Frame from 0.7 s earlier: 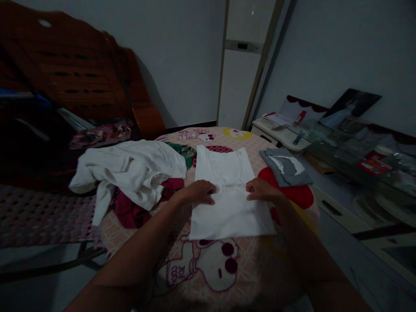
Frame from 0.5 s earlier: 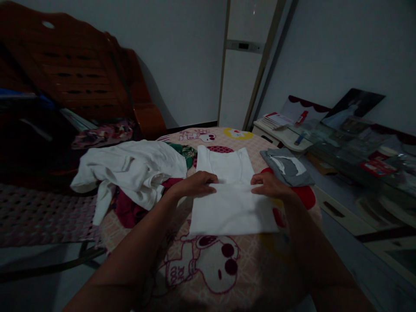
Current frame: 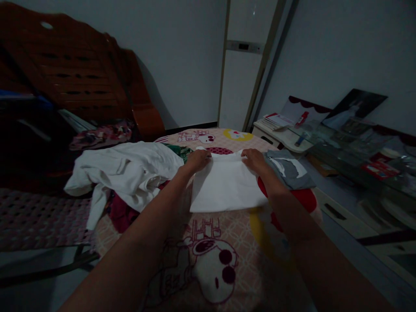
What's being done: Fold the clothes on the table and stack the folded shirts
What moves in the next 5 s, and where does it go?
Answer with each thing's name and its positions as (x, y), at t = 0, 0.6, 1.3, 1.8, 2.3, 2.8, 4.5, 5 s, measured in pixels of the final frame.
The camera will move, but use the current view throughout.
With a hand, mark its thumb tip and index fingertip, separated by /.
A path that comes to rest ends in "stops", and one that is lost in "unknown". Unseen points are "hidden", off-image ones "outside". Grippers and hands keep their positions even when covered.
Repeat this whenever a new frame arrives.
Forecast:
left hand: (207, 159)/(210, 158) (214, 169)/(217, 161) (196, 186)/(188, 197) (201, 196)/(194, 195) (197, 197)/(194, 195) (194, 199)/(205, 180) unknown
right hand: (245, 158)/(241, 156) (237, 166)/(234, 160) (255, 188)/(264, 194) (259, 192)/(262, 191) (260, 197)/(259, 191) unknown

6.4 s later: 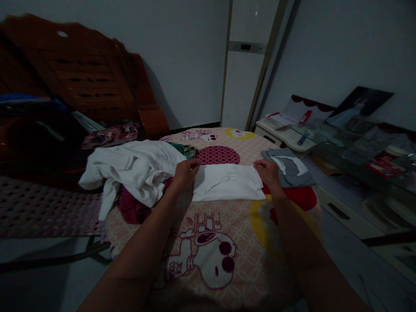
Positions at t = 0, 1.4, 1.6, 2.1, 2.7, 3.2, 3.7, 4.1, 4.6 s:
left hand: (199, 168)/(202, 167) (199, 165)/(198, 164) (198, 166)/(197, 163) (198, 167)/(196, 163) (225, 180)/(225, 166) (230, 184)/(230, 169) (216, 175)/(217, 166) (193, 164)/(196, 160) (196, 168)/(198, 166)
right hand: (258, 166)/(252, 165) (252, 166)/(254, 164) (253, 167)/(254, 164) (253, 168)/(253, 165) (234, 175)/(231, 166) (230, 179)/(228, 169) (239, 174)/(238, 167) (244, 168)/(239, 164) (250, 169)/(245, 168)

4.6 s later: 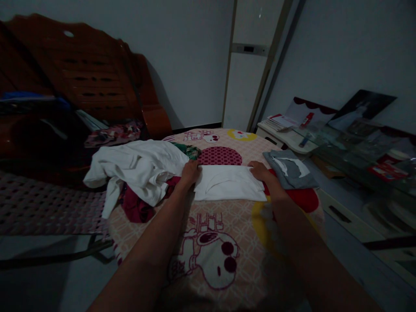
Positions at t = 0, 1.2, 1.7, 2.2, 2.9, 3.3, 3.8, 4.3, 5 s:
white T-shirt: (229, 183) (229, 182) (251, 166) (299, 162) (293, 170) stops
white T-shirt: (155, 158) (155, 158) (155, 158) (155, 158) (155, 158) (155, 158) (154, 156) (176, 161) (218, 179)
left hand: (199, 168)/(201, 166) (203, 173)/(200, 176) (222, 148)/(223, 150) (280, 139)/(286, 130) (249, 167)/(251, 163) (196, 169)/(199, 166) (182, 169)/(184, 169) (224, 162)/(224, 164) (216, 170)/(217, 165)
right hand: (252, 170)/(247, 169) (254, 171)/(255, 168) (277, 169)/(280, 167) unknown

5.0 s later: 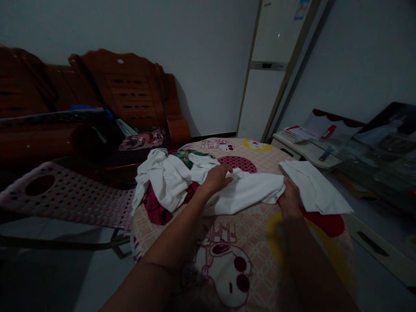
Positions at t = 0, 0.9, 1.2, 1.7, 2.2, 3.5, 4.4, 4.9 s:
white T-shirt: (233, 188) (235, 191) (233, 191) (222, 187) (233, 190) (230, 189) (220, 183) (214, 185)
left hand: (231, 179)/(232, 174) (230, 183)/(231, 178) (222, 171)/(224, 172) (180, 155)/(180, 157) (226, 174)/(234, 168) (216, 155)/(215, 151) (181, 151)/(181, 151) (170, 153)/(167, 148)
right hand: (280, 178)/(280, 180) (278, 180)/(278, 181) (279, 180)/(278, 181) (279, 179)/(279, 181) (271, 182)/(271, 183) (271, 181)/(270, 183) (271, 181)/(270, 183) (264, 183)/(268, 180)

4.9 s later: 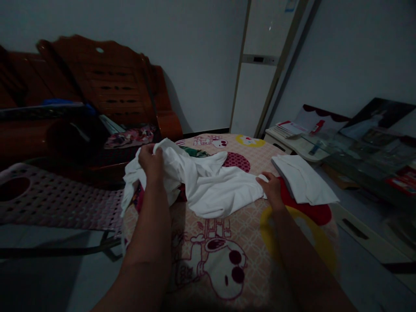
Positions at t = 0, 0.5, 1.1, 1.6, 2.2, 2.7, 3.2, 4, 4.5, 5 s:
white T-shirt: (208, 182) (214, 187) (210, 193) (210, 191) (224, 195) (226, 196) (226, 196) (234, 189) (234, 178) (236, 174)
left hand: (160, 150)/(157, 145) (219, 165)/(222, 164) (220, 168)/(216, 166) (214, 167)/(215, 159) (231, 174)/(233, 161) (238, 179)/(241, 162) (236, 178)/(236, 166) (196, 170)/(193, 167) (182, 139)/(182, 136) (198, 154)/(197, 145)
right hand: (257, 178)/(261, 174) (259, 179)/(259, 179) (229, 208)/(228, 210) (231, 195)/(229, 205) (241, 174)/(235, 179) (241, 177)/(238, 176) (244, 179)/(243, 171) (278, 173)/(279, 169) unknown

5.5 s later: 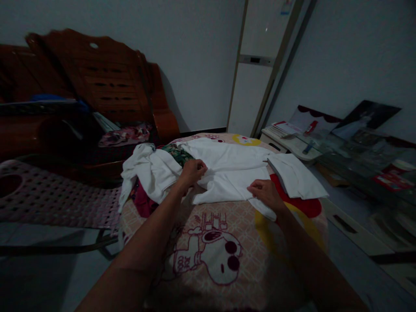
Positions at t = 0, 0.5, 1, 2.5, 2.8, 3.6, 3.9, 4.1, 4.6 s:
white T-shirt: (231, 172) (230, 166) (231, 165) (232, 164) (232, 163) (235, 181) (235, 185) stops
left hand: (205, 169)/(206, 171) (219, 204)/(225, 188) (210, 179)/(215, 177) (206, 182)/(212, 175) (196, 176)/(200, 172) (206, 208)/(209, 210) (211, 222)/(214, 223) (221, 214)/(218, 215) (198, 180)/(197, 176)
right hand: (248, 188)/(250, 192) (252, 199)/(247, 192) (265, 186)/(260, 184) (266, 185)/(265, 183) (268, 184)/(267, 182) (279, 191)/(275, 190) (273, 202)/(271, 203) (270, 198)/(271, 201) (209, 226)/(209, 214)

